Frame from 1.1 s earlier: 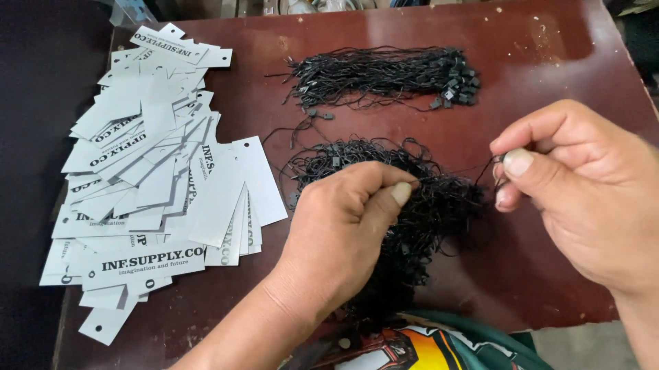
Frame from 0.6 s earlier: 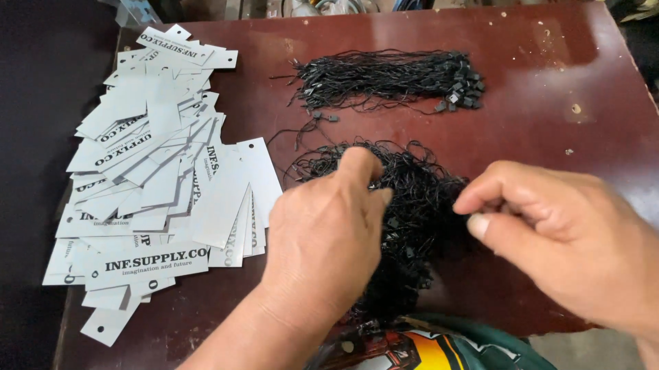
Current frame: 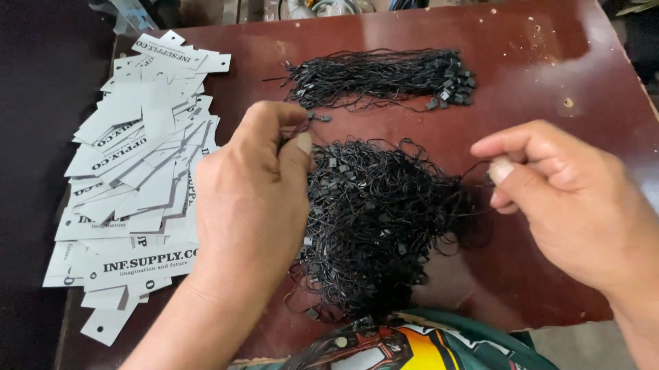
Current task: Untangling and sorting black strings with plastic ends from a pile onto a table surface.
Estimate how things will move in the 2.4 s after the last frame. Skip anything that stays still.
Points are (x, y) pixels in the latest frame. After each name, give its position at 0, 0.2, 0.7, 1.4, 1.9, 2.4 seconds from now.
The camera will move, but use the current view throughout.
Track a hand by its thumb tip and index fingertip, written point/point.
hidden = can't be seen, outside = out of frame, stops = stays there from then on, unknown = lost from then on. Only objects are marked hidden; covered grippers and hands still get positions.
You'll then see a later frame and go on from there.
black string with plastic end: (484, 168) (440, 193) (442, 208) (485, 129) (435, 170) (436, 123)
left hand: (298, 138)/(304, 123) (383, 183)/(389, 178) (393, 154)/(394, 168) (378, 180)/(405, 185) (352, 172)/(380, 125) (386, 153)/(407, 149)
right hand: (502, 167)/(477, 155) (455, 193)/(434, 195) (442, 188)/(436, 199) (499, 93)/(493, 97) (438, 167)/(432, 165) (436, 118)/(436, 110)

